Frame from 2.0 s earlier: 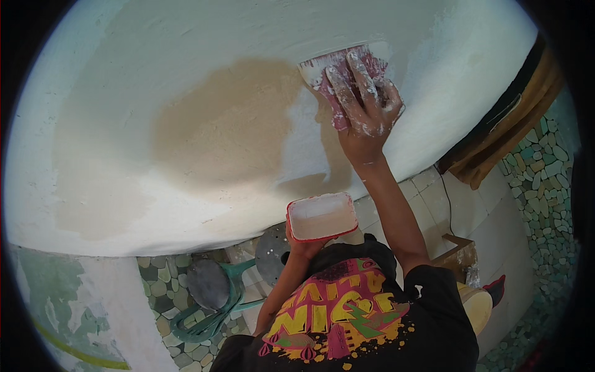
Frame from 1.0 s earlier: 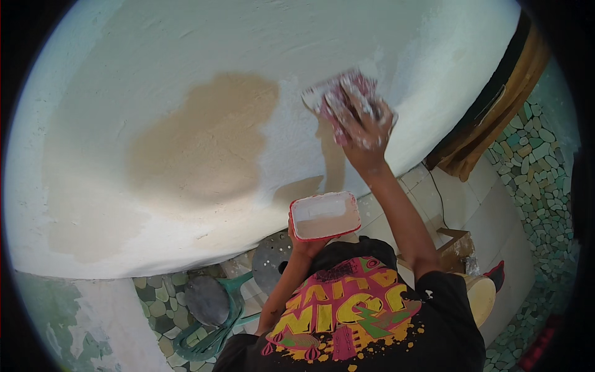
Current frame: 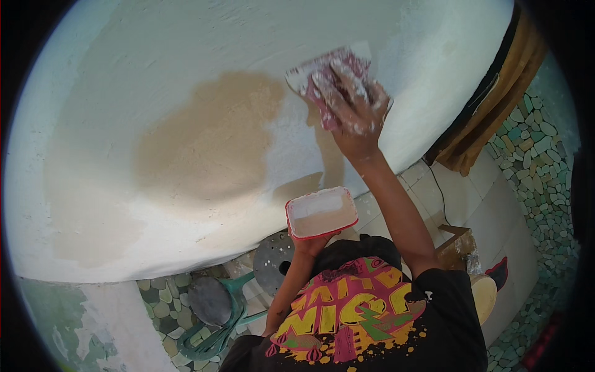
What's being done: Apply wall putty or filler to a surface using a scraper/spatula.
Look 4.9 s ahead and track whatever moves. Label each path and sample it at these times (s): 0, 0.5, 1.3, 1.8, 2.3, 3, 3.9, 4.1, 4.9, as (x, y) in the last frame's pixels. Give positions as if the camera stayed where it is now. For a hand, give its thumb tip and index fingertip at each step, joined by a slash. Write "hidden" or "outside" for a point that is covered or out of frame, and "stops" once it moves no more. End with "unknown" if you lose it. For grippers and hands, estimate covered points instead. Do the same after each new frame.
red plastic putty scraper: (331, 80) (340, 90) (340, 137) (319, 129) (310, 105) (316, 129) (299, 167) (276, 120) (344, 143)
red rectangular putty tub: (321, 213) (323, 216) (335, 216) (331, 218) (325, 219) (315, 227) (311, 234) (310, 235) (305, 239)
left hand: (290, 209)/(311, 194) (296, 213)/(317, 198) (310, 215)/(330, 198) (304, 219)/(323, 201) (296, 216)/(318, 200) (285, 220)/(306, 204) unknown
right hand: (327, 112)/(323, 88) (335, 117)/(332, 95) (339, 161)/(331, 139) (327, 153)/(307, 130) (315, 133)/(302, 109) (313, 145)/(302, 125) (309, 179)/(295, 163) (277, 150)/(262, 125) (351, 162)/(356, 144)

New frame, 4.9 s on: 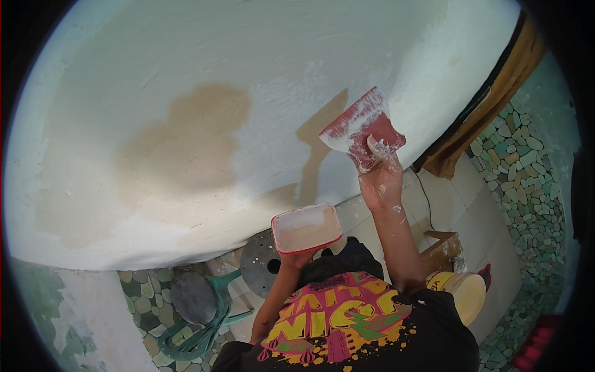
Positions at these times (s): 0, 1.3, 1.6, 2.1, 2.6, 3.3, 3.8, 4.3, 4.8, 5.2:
red plastic putty scraper: (363, 129) (376, 185) (370, 202) (375, 199) (375, 204) (377, 166) (380, 150) (412, 113) (370, 73) (372, 68)
red rectangular putty tub: (306, 230) (367, 202) (368, 207) (370, 206) (374, 208) (364, 204) (331, 201) (312, 224) (306, 232) (310, 230)
left hand: (278, 224)/(298, 209) (330, 201)/(355, 183) (331, 206)/(351, 187) (331, 208)/(352, 190) (335, 209)/(352, 192) (327, 210)/(346, 191) (305, 204)/(326, 186) (285, 218)/(307, 203) (280, 225)/(304, 212) (283, 224)/(308, 210)
right hand: (369, 146)/(373, 131) (390, 183)/(376, 171) (384, 203)/(366, 197) (381, 200)/(364, 184) (385, 203)/(365, 193) (385, 165)/(375, 149) (397, 155)/(383, 144) (403, 127)/(408, 111) (364, 109)/(356, 75) (371, 110)/(361, 77)

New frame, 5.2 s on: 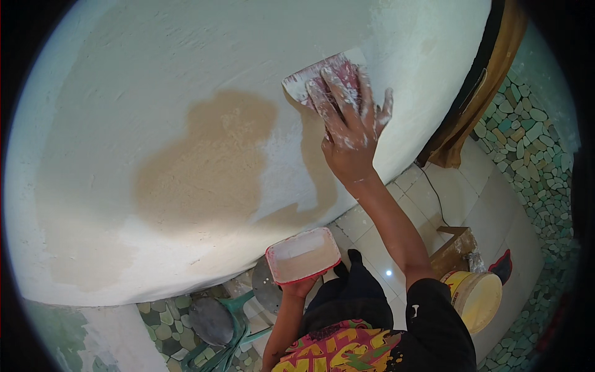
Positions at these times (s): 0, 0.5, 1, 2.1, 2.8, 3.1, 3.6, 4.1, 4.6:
red plastic putty scraper: (326, 82) (319, 101) (314, 98) (334, 144) (336, 110) (335, 134) (333, 87) (331, 99) (327, 145)
red rectangular putty tub: (303, 256) (313, 247) (317, 246) (312, 247) (315, 242) (314, 239) (315, 236) (309, 236) (304, 239)
left hand: (275, 253)/(299, 236) (284, 246)/(304, 228) (291, 245)/(312, 227) (287, 247)/(309, 227) (288, 245)/(310, 226) (286, 243)/(310, 222) (284, 242)/(307, 220) (279, 244)/(300, 222) (277, 247)/(297, 224)
right hand: (336, 130)/(313, 97) (324, 144)/(306, 116) (310, 149)/(301, 129) (339, 174)/(325, 151) (339, 142)/(327, 121) (336, 154)/(326, 137) (332, 121)/(327, 102) (332, 129)/(323, 107) (328, 170)/(320, 149)

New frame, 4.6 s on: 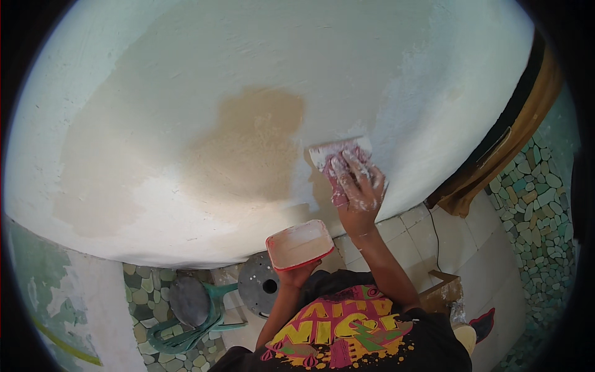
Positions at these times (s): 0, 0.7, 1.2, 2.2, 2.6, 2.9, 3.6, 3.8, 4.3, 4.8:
red plastic putty scraper: (341, 164) (331, 143) (328, 160) (337, 160) (330, 139) (335, 195) (348, 179) (357, 154) (374, 208) (356, 252)
red rectangular putty tub: (299, 246) (295, 250) (281, 251) (275, 253) (275, 249) (277, 247) (294, 246) (295, 245) (306, 249) (332, 250)
left hand: (272, 246)/(297, 229) (267, 248)/(291, 233) (254, 250)/(278, 235) (248, 248)/(272, 234) (250, 244)/(276, 232) (253, 244)/(278, 231) (268, 239)/(292, 226) (267, 242)/(293, 229) (282, 243)/(302, 229) (294, 243)/(322, 227)
right hand: (337, 186)/(334, 166) (325, 174)/(321, 144) (325, 179)/(318, 158) (329, 171)/(326, 159) (321, 161)/(323, 147) (334, 205)/(333, 192) (348, 190)/(346, 170) (353, 172)/(351, 151) (375, 214)/(372, 202) (364, 252)/(362, 241)

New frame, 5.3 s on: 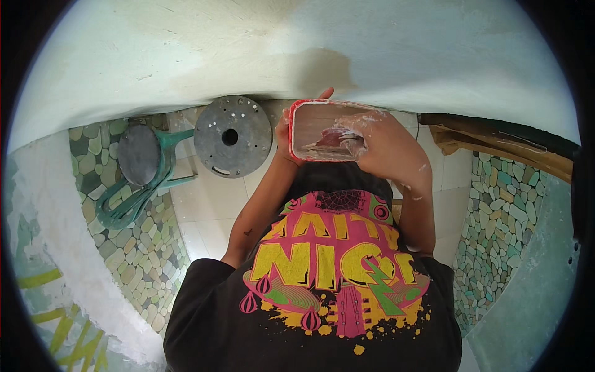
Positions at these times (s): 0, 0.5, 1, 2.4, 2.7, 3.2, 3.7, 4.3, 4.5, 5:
red plastic putty scraper: (337, 141) (347, 135) (377, 91) outside outside outside outside hidden outside outside
red rectangular putty tub: (333, 131) (341, 136) (321, 121) (229, 119) (223, 121) (230, 117) (237, 115) stops
left hand: (282, 104)/(326, 94) (300, 109)/(339, 104) (279, 104)/(315, 95) (206, 105)/(237, 94) (198, 108)/(225, 97) (201, 100)/(235, 89) (210, 98)/(240, 88) (214, 100)/(248, 89) (210, 99)/(246, 86) (213, 96)/(243, 86)
right hand: (355, 143)/(337, 122) (365, 140)/(341, 120) (384, 101)/(383, 81) outside outside outside outside unknown

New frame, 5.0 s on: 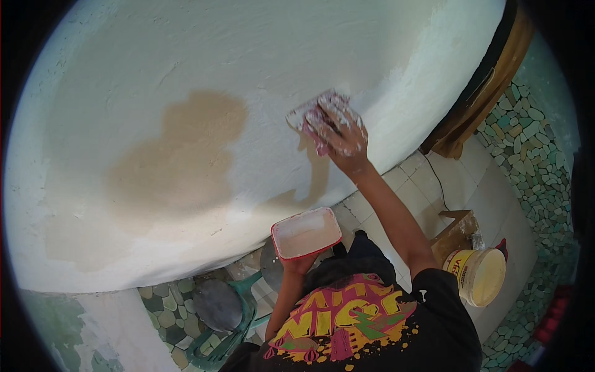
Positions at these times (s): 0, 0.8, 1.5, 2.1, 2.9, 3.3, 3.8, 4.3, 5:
red plastic putty scraper: (319, 117) (325, 120) (353, 102) (341, 136) (302, 134) (295, 122) (304, 115) (307, 121) (325, 106)
red rectangular putty tub: (306, 233) (305, 233) (304, 227) (300, 221) (288, 235) (288, 240) stops
left hand: (280, 231)/(298, 215) (278, 229)/(295, 213) (277, 224)/(296, 207) (271, 222)/(288, 203) (259, 240)/(281, 218) (260, 243)/(282, 222) (260, 244)/(281, 223) (261, 244)/(283, 224) (264, 239)/(285, 219)
right hand: (318, 133)/(311, 117) (322, 145)/(315, 127) (344, 121)/(344, 100) (338, 152)/(333, 134) (302, 162)/(293, 143) (299, 149)/(286, 132) (306, 148)/(294, 129) (309, 147)/(299, 132) (323, 130)/(316, 114)

